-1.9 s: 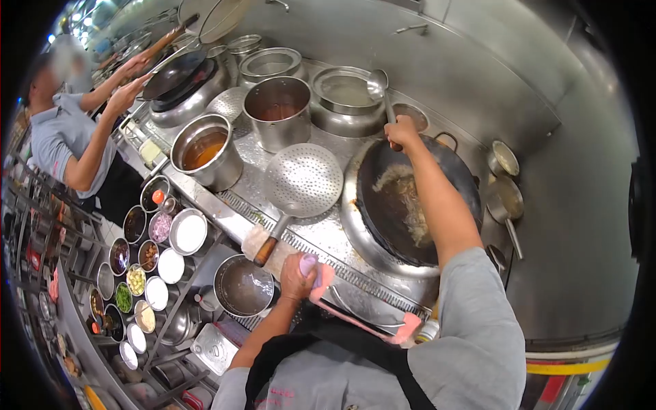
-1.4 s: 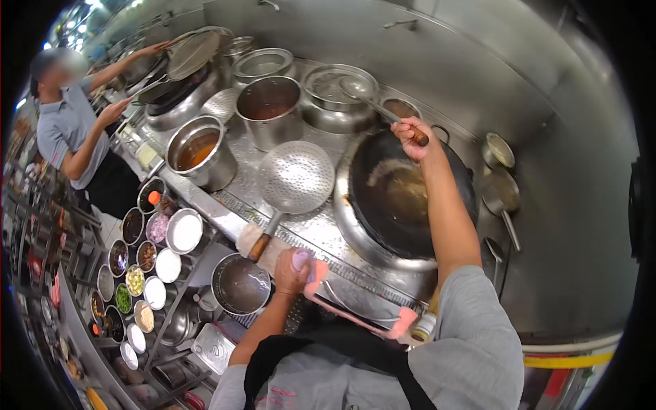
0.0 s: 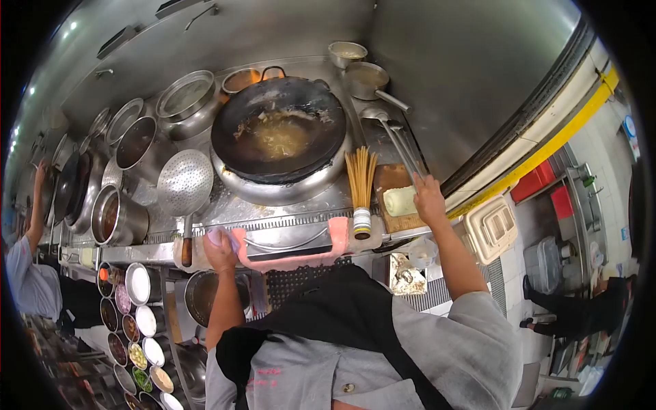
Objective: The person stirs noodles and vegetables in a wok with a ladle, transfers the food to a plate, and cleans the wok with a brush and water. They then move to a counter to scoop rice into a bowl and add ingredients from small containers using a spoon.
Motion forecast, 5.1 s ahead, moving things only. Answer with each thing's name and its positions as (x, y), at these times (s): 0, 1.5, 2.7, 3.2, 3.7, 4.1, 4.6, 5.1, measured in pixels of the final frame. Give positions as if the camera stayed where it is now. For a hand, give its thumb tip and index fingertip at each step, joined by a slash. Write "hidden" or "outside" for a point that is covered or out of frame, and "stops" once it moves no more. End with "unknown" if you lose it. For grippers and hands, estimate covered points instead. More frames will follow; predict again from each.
long steel ladle: (396, 143) (378, 133) stops
bamboo wok brush: (361, 192) (288, 133) (301, 112) (267, 126) (255, 131) (274, 130) (258, 132) (273, 114)
right hand: (417, 194)/(419, 174) (307, 143)/(302, 130) (315, 126)/(316, 114) (283, 136)/(284, 123) (269, 146)/(264, 130) (296, 136)/(286, 122) (276, 135)/(265, 125) (279, 127)/(280, 117)

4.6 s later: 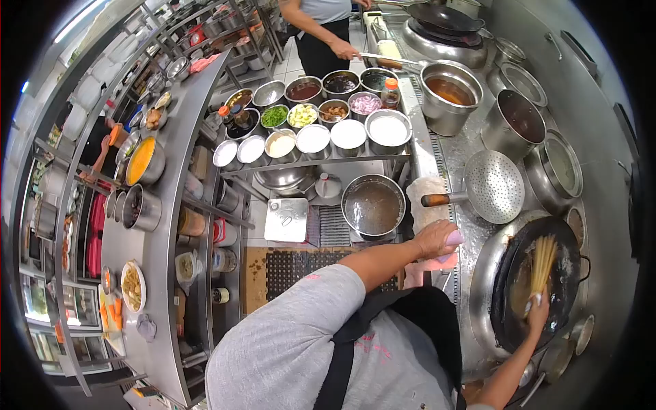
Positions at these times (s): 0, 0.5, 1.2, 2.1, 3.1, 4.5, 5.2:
black wok: (537, 284) (537, 284) (537, 284) (537, 284) (538, 287) (538, 279) (555, 289)
bamboo wok brush: (540, 274) (551, 285) (525, 273) (549, 258) (529, 307) (528, 361) (479, 364)
purple cloth: (452, 239) (454, 242) (450, 242) (451, 242) (491, 320) (491, 274) (510, 297)
left hand: (453, 249)/(457, 232) (456, 247)/(459, 235) (454, 247)/(457, 231) (455, 248)/(458, 234) (512, 304)/(506, 314) (508, 268)/(508, 268) (530, 294)/(535, 285)
right hand: (536, 296)/(545, 282) (541, 295)/(549, 293) (515, 302)/(532, 292) (537, 287)/(552, 280) (522, 334)/(536, 322) (501, 383)/(520, 383) (476, 384)/(473, 376)

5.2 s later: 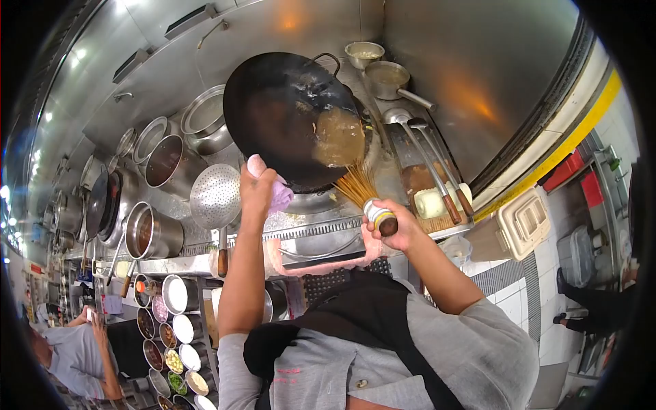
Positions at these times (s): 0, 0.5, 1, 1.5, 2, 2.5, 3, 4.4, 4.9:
long steel ladle: (422, 156) (422, 156) (422, 156) (422, 156) (423, 146) (359, 87) (231, 106) (287, 73) (226, 114)
black wok: (294, 121) (306, 111) (295, 141) (297, 140) (302, 136) (296, 140) stops
bamboo wok brush: (365, 197) (369, 200) (397, 202) (386, 195) stops
purple cloth: (278, 193) (292, 194) (272, 212) (287, 207) (301, 200) (250, 241) (255, 247) stops
left hand: (271, 172)/(266, 165) (295, 186)/(277, 179) (261, 193)/(265, 195) (277, 188)/(280, 189) (291, 181)/(293, 183) (243, 227)/(244, 229) (255, 243)/(244, 241) (256, 245)/(255, 245) (262, 244)/(246, 241)
right hand: (377, 201)/(371, 205) (385, 200)/(376, 207) (400, 230)/(409, 206) (390, 226)/(399, 205) (434, 190)/(437, 178) (353, 125)/(352, 108) (228, 121)/(229, 121) (284, 95)/(281, 85) (215, 117)/(217, 116)

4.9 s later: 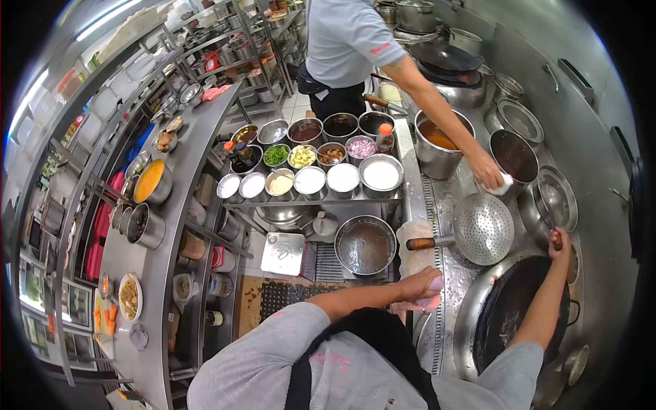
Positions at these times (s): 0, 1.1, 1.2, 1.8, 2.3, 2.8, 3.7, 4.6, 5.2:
long steel ladle: (554, 220) (554, 361) (545, 382) outside outside stops
bamboo wok brush: (447, 409) (447, 409) (447, 409) (447, 409) (450, 408) (428, 409) (536, 333) (541, 329) (524, 325)
right hand: (558, 226)/(559, 228) (518, 383)/(530, 377) (505, 400)/(522, 393) outside outside outside (520, 348)/(527, 349) (525, 345)/(534, 342) (509, 350)/(520, 344)

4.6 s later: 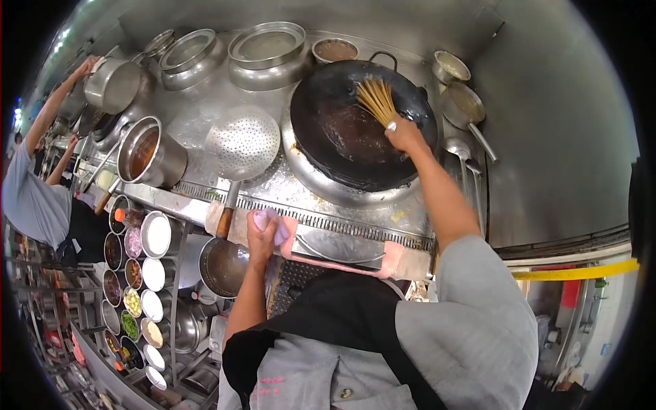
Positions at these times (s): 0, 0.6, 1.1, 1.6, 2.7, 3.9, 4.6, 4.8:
bamboo wok brush: (380, 106) (363, 127) (398, 139) (396, 156) (354, 133) (371, 145) (418, 127) (354, 112)
purple cloth: (270, 224) (272, 225) (272, 223) (272, 224) (270, 224) (263, 229) (361, 198) (359, 198)
left hand: (275, 220)/(263, 212) (275, 220)/(262, 211) (275, 218)/(263, 210) (274, 218)/(263, 211) (273, 220)/(263, 211) (259, 223)/(256, 213) (357, 179)/(363, 182) (354, 178)/(362, 182)
right hand: (387, 131)/(391, 117) (381, 153)/(382, 138) (415, 164)/(412, 145) (422, 182)/(414, 158) (371, 164)/(372, 138) (394, 175)/(392, 152) (432, 154)/(432, 133) (374, 143)/(374, 123)

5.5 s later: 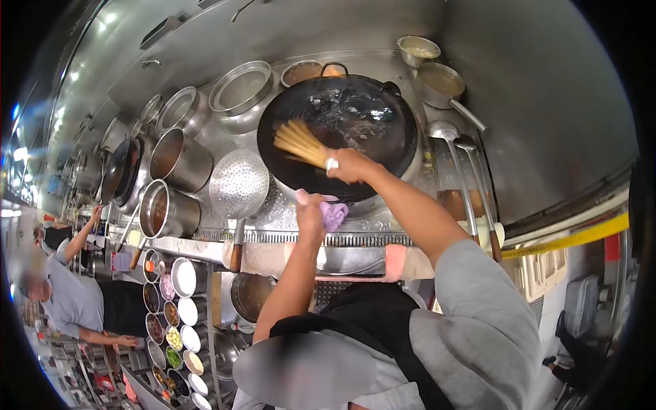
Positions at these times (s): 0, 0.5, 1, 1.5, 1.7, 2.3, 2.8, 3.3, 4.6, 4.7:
long steel ladle: (458, 172) (458, 172) (458, 172) (458, 172) (458, 172) (458, 172) (449, 129) (317, 81) (294, 87) (318, 89)
black wok: (337, 137) (328, 143) (337, 126) (349, 125) (339, 132) (333, 141) stops
bamboo wok brush: (306, 148) (417, 164) (404, 253) (393, 249) (402, 250) (419, 235) stops
purple cloth: (332, 214) (302, 229) (303, 214) (311, 237) (298, 231) (315, 224) (330, 216) (277, 255) stops
left hand: (320, 194)/(326, 195) (293, 206)/(292, 202) (296, 190)/(293, 180) (314, 226)/(300, 215) (292, 209)/(290, 200) (304, 201)/(304, 203) (323, 195)/(323, 196) (269, 239)/(267, 237) (269, 245)/(266, 244) (270, 245)/(265, 243)
right hand: (332, 174)/(325, 147) (434, 206)/(441, 173) (416, 273)/(411, 259) (407, 259)/(399, 257) (417, 265)/(409, 260) (434, 248)/(450, 233) (459, 187)/(463, 170) (330, 122)/(329, 115) (306, 100)/(305, 109) (333, 106)/(331, 116)

